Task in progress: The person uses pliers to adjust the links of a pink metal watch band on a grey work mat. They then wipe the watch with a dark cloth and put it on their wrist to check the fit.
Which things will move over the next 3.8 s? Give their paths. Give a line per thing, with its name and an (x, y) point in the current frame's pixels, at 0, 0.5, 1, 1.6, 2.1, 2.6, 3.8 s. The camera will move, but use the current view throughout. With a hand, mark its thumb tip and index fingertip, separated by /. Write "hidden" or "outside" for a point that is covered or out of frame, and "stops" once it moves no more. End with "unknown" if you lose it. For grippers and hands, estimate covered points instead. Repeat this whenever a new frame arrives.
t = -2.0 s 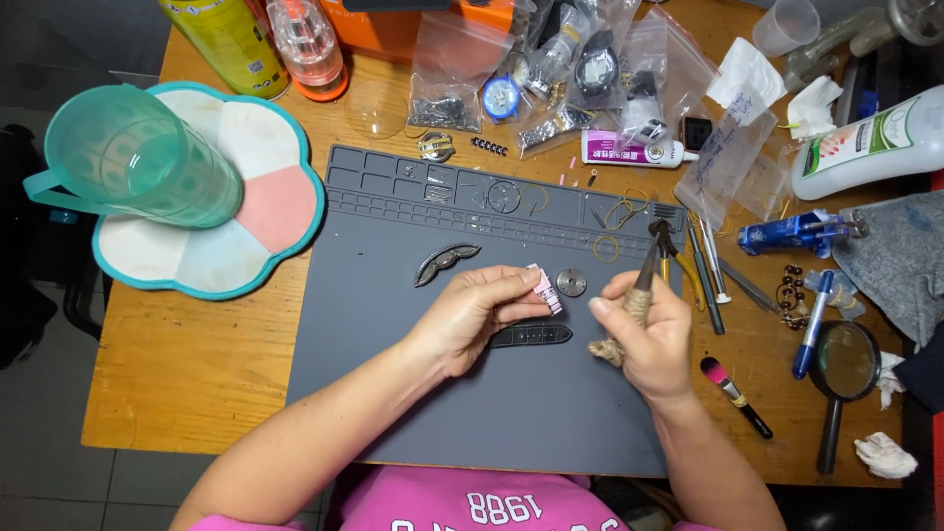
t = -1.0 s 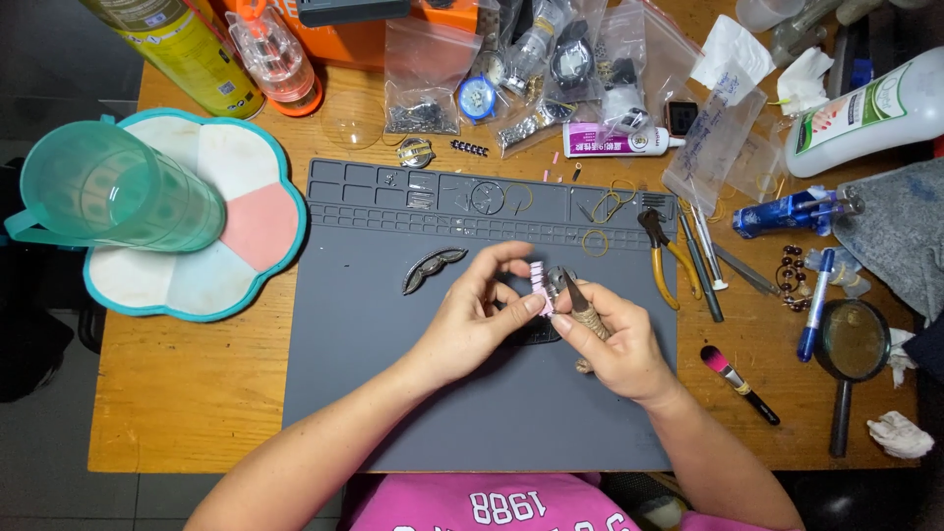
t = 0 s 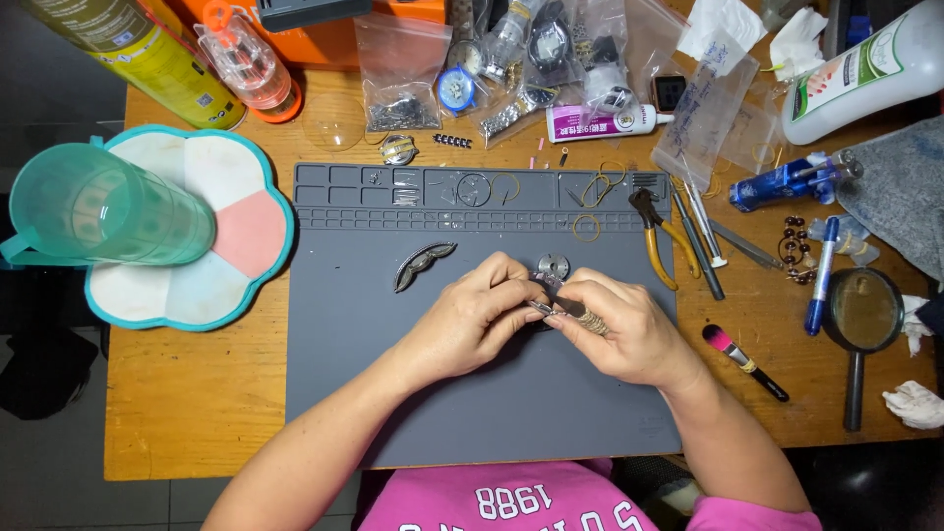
pink metal watch: (541, 305) (531, 287) (525, 276) (520, 271) (517, 276) (536, 273) (528, 280)
knife with twine-wrapped handle: (588, 319) (625, 237) (644, 251) stops
yellow-handled pliers: (655, 226) (655, 226) (652, 217) (639, 235) (572, 286) (554, 289) (552, 298)
left hand: (539, 310)/(545, 304) (519, 292)/(535, 294) (508, 285)/(534, 285) (524, 303)/(536, 245) (512, 287)/(528, 283) (539, 312)/(528, 302) (536, 307)/(538, 303)
right hand: (557, 311)/(558, 308) (610, 245)/(622, 240) (645, 243)/(665, 250) (660, 271)/(638, 256) (574, 291)/(548, 307) (563, 293)/(584, 342) (565, 296)/(584, 336)

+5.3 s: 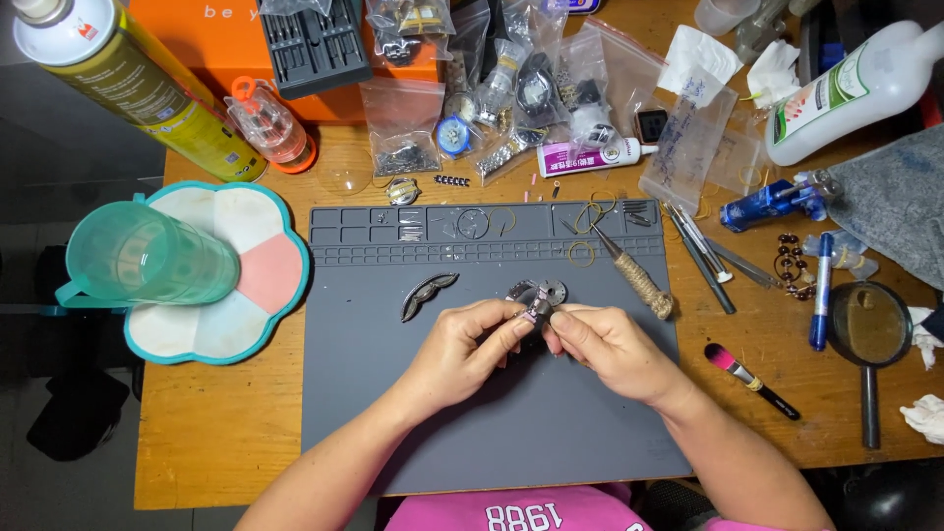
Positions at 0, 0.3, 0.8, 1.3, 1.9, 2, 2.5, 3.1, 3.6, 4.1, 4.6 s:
pink metal watch: (534, 302) (536, 301) (531, 299) (531, 301) (523, 330) (520, 329) (511, 340) (516, 339) (523, 324) (539, 282) (528, 279)
knife with twine-wrapped handle: (633, 273) (633, 273) (633, 273) (633, 273) (633, 273) (633, 273) (633, 273) (633, 273) (610, 266) (598, 278) (550, 305)
yellow-handled pliers: (549, 313) (549, 314) (541, 315) (542, 314) (584, 327) (594, 316) (567, 323) (659, 238) (661, 251) stops
left hand: (527, 323)/(536, 325) (526, 318)/(537, 315) (523, 320)/(535, 319) (520, 323)/(532, 314) (527, 337)/(544, 334) (527, 334)/(543, 330) (516, 351)/(535, 339) (520, 354)/(538, 342) (530, 340)/(544, 320) (538, 304)/(544, 291) (537, 302)/(541, 293)
right hand: (554, 309)/(568, 363) (557, 310)/(563, 353) (553, 310)/(564, 351) (550, 315)/(566, 351) (592, 326)/(633, 349) (597, 318)/(635, 343) (551, 345)/(592, 339) (651, 250)/(678, 262) (618, 251)/(617, 244) (604, 264)/(602, 250) (556, 300)/(571, 291)

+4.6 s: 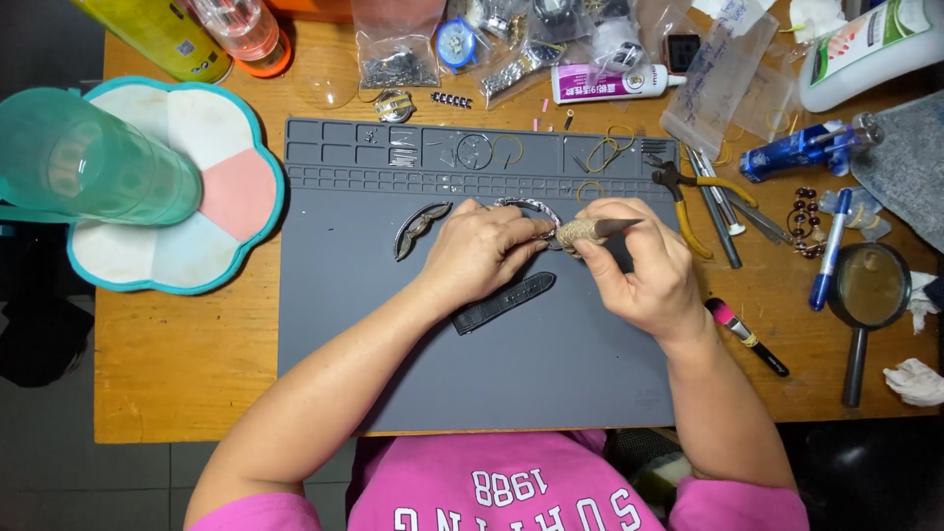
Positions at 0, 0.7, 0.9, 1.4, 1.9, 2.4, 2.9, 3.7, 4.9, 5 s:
pink metal watch: (537, 214) (534, 212) (535, 212) (540, 244) (542, 257) (538, 253) (546, 221) (552, 218) (540, 213) (540, 212)
knife with twine-wrapped handle: (588, 232) (559, 224) (569, 220) (674, 224) (616, 273) (614, 266) (606, 234) (615, 226) (592, 221) (591, 223)
left hand: (545, 239)/(549, 231) (541, 239)/(543, 236) (544, 240)/(546, 233) (542, 245)/(566, 243) (542, 280)/(557, 250) (546, 276)/(552, 249) (539, 238)/(550, 225) (539, 231)/(545, 225) stops
right hand: (574, 235)/(591, 226) (567, 229)/(581, 219) (576, 224)/(591, 218) (638, 222)/(633, 207) (562, 269)/(562, 248) (562, 262)/(558, 249) (579, 237)/(561, 227) (580, 228)/(568, 222) (570, 228)/(562, 219) (568, 231)/(561, 221)

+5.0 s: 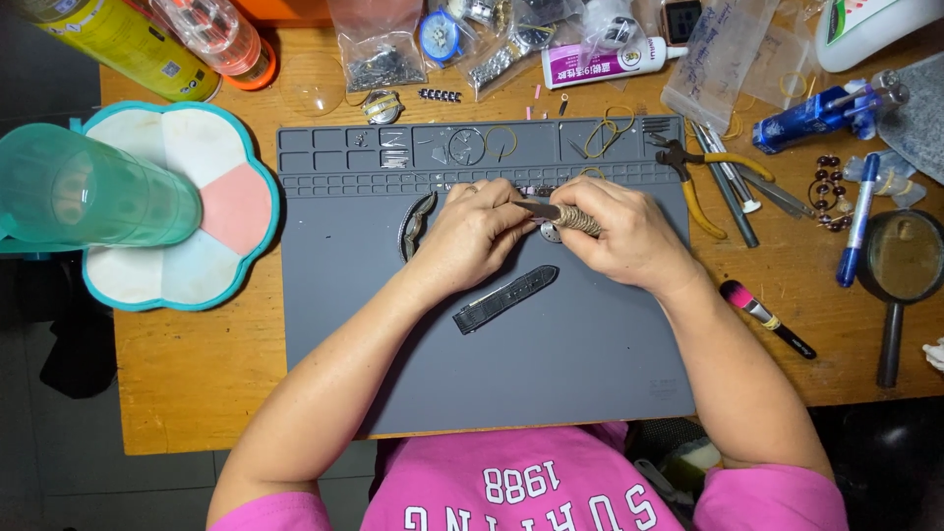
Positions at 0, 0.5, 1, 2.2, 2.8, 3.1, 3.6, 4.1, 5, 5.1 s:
pink metal watch: (535, 204) (537, 201) (538, 203) (528, 202) (532, 201) (534, 202) (536, 199) (538, 208) (552, 231) (550, 226)
knife with twine-wrapped handle: (572, 217) (571, 220) (580, 218) (564, 205) (567, 206) (567, 206) (567, 201) (684, 185) (603, 218) (604, 218)
left hand: (530, 225)/(536, 221) (534, 226)/(542, 216) (532, 226)/(537, 219) (528, 228)/(533, 221) (528, 225)/(536, 218) (529, 226)/(537, 219) (530, 226)/(538, 216) (532, 219)/(544, 211) (536, 230)/(559, 235) (546, 229)/(560, 222)
right hand: (567, 220)/(557, 211) (566, 221)/(556, 212) (570, 215)/(562, 212) (539, 207)/(544, 198) (543, 211)/(549, 199) (543, 207)/(549, 201) (545, 204)/(550, 194) (657, 178)/(642, 193) (567, 230)/(568, 218) (568, 226)/(568, 211)

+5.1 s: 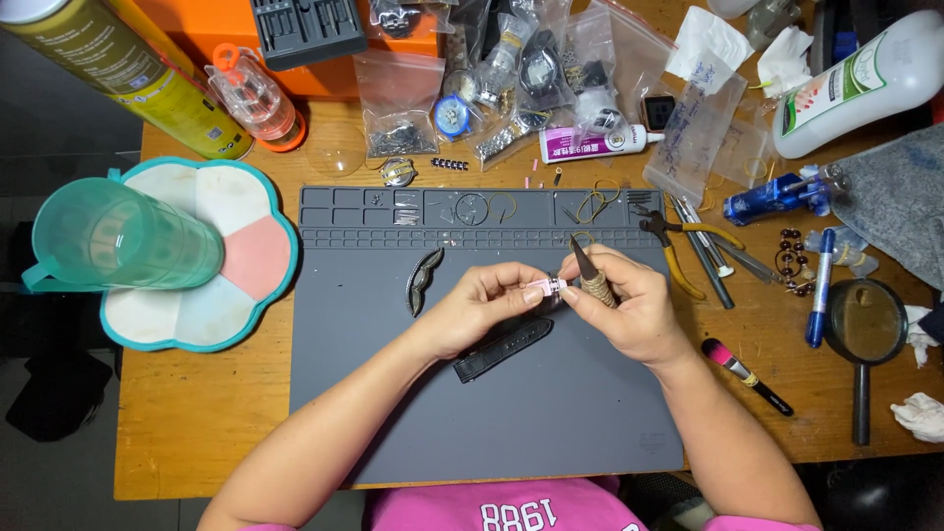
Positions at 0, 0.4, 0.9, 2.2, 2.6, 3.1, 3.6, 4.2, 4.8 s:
pink metal watch: (546, 288) (546, 271) (548, 259) (536, 259) (537, 255) (536, 254) (536, 253) (531, 281) (543, 282)
knife with twine-wrapped handle: (594, 283) (575, 283) (609, 257) (582, 272) (567, 274) (565, 273) (566, 270) (622, 245) (623, 269)
left hand: (543, 291)/(555, 284) (538, 287)/(541, 276) (533, 284)/(536, 277) (530, 284)/(530, 282) (532, 284)/(535, 280) (532, 283)/(535, 279) (532, 284)/(535, 280) (514, 280)/(540, 271) (501, 258)/(502, 244)
right hand: (563, 289)/(563, 275) (566, 274)/(556, 272) (598, 257)/(602, 242) (557, 265)/(564, 261) (547, 268)/(553, 264) (546, 267)/(552, 265) (548, 260)/(551, 261) (604, 254)/(627, 238) (549, 292)/(542, 301)

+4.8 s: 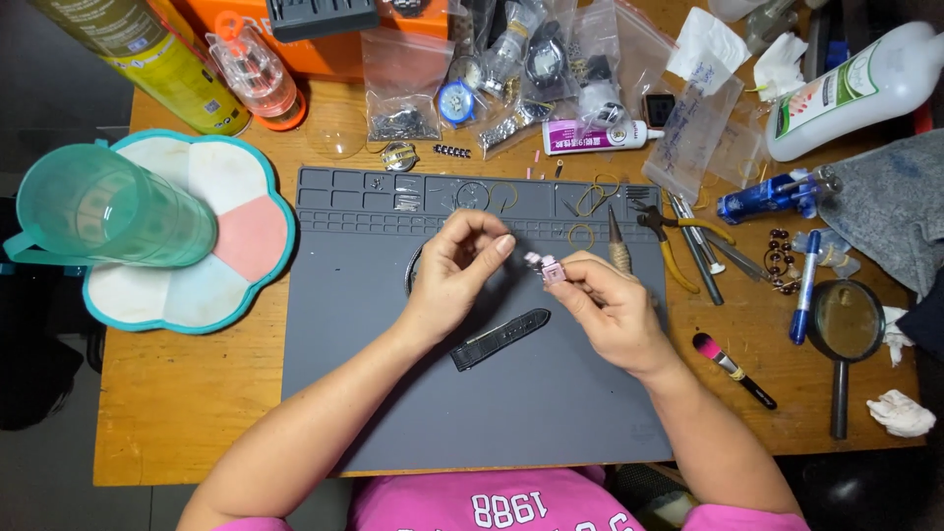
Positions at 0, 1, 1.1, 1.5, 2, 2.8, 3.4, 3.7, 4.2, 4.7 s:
pink metal watch: (549, 268) (542, 257) (556, 252) (514, 256) (518, 249) (521, 241) (518, 249) (518, 247) (520, 247) (506, 235)
dark cloth: hidden outside outside outside outside outside (573, 306) (571, 301) (572, 304) (546, 277)
small clear plastic cup: hidden outside outside outside outside outside outside outside (724, 16) (738, 4)
left hand: (507, 244)/(508, 230) (538, 280)/(544, 269) (538, 273)/(546, 275) (503, 264)/(522, 260) (518, 276)/(523, 226) (530, 271)/(532, 216) (538, 289)/(535, 230) (539, 284)/(539, 230) (539, 286)/(543, 232) (534, 274)/(519, 205)
right hand: (555, 278)/(547, 287) (563, 273)/(564, 248) (569, 281)/(571, 249) (813, 245)/(793, 221) (927, 303)/outside outside outside outside (725, 45)/(704, 50) (540, 254)/(554, 214)

